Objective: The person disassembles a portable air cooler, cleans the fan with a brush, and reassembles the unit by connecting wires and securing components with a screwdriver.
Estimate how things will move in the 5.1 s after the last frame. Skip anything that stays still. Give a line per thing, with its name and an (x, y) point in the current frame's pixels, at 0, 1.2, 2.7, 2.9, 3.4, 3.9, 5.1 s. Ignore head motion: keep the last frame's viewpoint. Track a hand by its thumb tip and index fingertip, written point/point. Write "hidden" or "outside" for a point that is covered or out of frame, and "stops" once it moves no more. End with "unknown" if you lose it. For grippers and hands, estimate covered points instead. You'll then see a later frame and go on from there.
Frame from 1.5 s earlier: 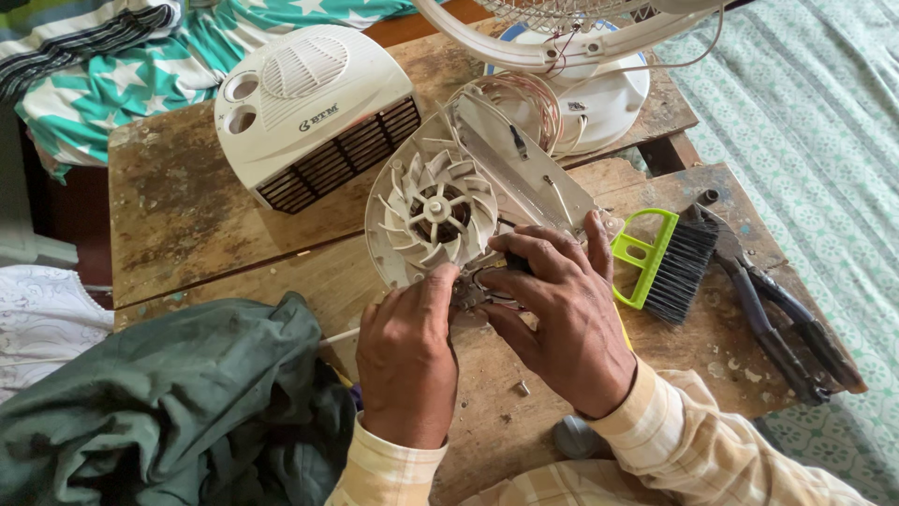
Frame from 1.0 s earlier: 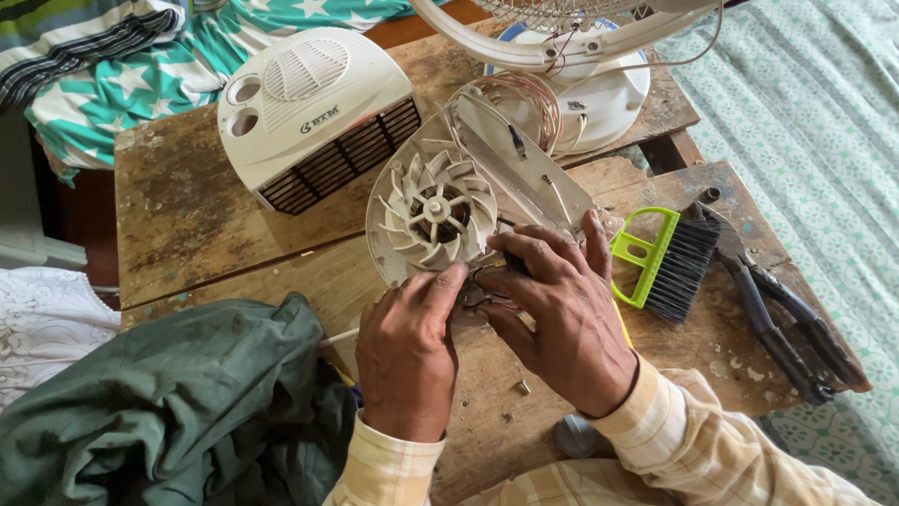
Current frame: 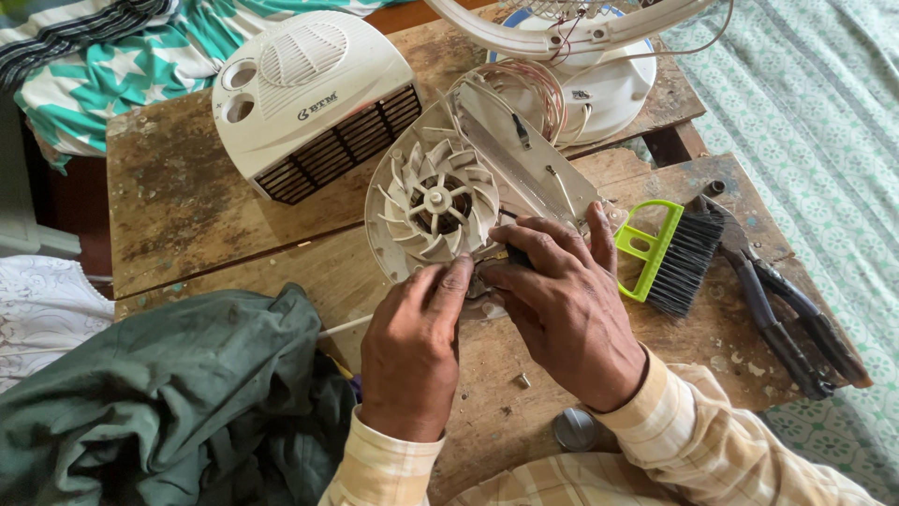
small metal thermostat switch: (478, 287) (458, 279) (465, 282) (463, 281) (465, 280) (460, 291) (450, 290)
left hand: (445, 302)/(459, 253) (455, 301)/(433, 250) (446, 302)/(456, 254) (449, 300)/(452, 255) (457, 301)/(444, 259) (437, 295)/(444, 260) (479, 358)/(481, 357)
right hand: (501, 299)/(486, 273) (478, 295)/(476, 262) (485, 300)/(475, 280) (486, 302)/(474, 284) (487, 309)/(476, 288) (500, 304)/(474, 294) (498, 316)/(470, 295)

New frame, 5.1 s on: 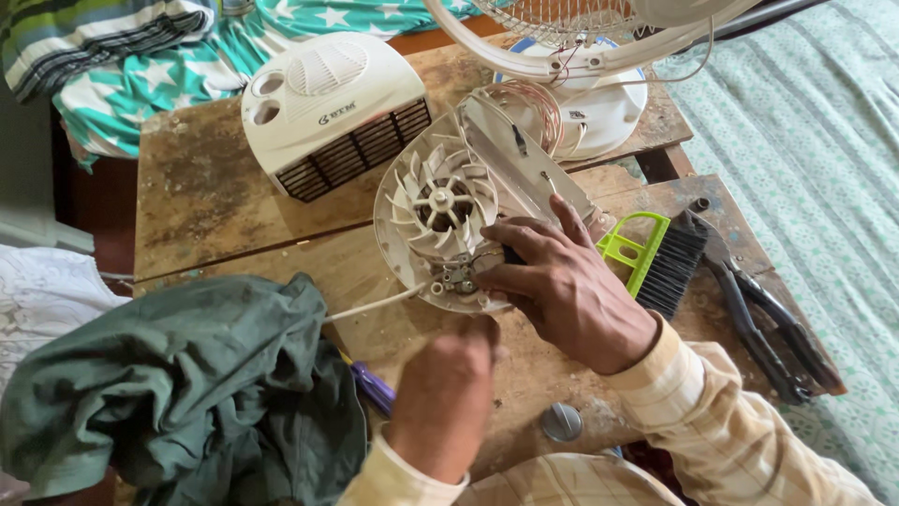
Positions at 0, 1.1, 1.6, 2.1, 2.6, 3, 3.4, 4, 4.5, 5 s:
small metal thermostat switch: (461, 275) (478, 265) (473, 268) (480, 271) (477, 273) (470, 274) (476, 273) (480, 265) (474, 267) (483, 265)
left hand: (483, 346)/(485, 345) (449, 258)/(472, 236) (446, 260)/(469, 237) (464, 265)/(468, 236) (450, 263)/(472, 235) (452, 255)/(466, 234) (463, 253)/(474, 226) (466, 258)/(477, 226) (459, 253)/(472, 220) (470, 270)/(479, 237)
right hand: (504, 303)/(479, 281) (519, 298)/(482, 275) (522, 303)/(481, 276) (523, 302)/(479, 273) (524, 304)/(484, 282) (525, 303)/(480, 278) (526, 305)/(481, 280) (522, 304)/(477, 281) (518, 304)/(483, 281) (514, 300)/(482, 266)

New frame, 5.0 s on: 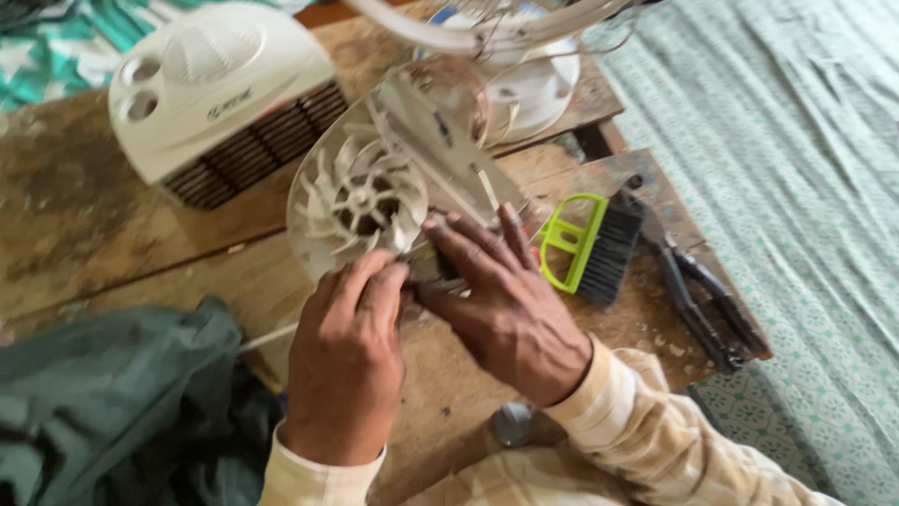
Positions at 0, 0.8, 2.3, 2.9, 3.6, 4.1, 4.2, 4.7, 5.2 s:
purple-handled screwdriver: hidden (318, 441) (229, 274) (261, 258) (281, 259) (269, 254) (250, 276) hidden hidden
small metal thermostat switch: (412, 287) (382, 292) (392, 288) (390, 289) (390, 286) hidden hidden hidden hidden
left hand: (397, 297)/(402, 260) (328, 388)/(329, 375) (209, 270)/(114, 258) (277, 253)/(161, 240) (327, 267)/(203, 238) (361, 255)/(260, 192) (364, 271)/(256, 206) (327, 280)/(298, 192) (323, 268)/(301, 203)
right hand: (451, 319)/(411, 288) (456, 322)/(412, 300) (421, 318)/(408, 281) (416, 316)/(406, 294) (416, 315)/(406, 294) (411, 322)/(397, 278) (416, 330)/(400, 281) (423, 322)/(409, 292) (427, 321)/(406, 286)

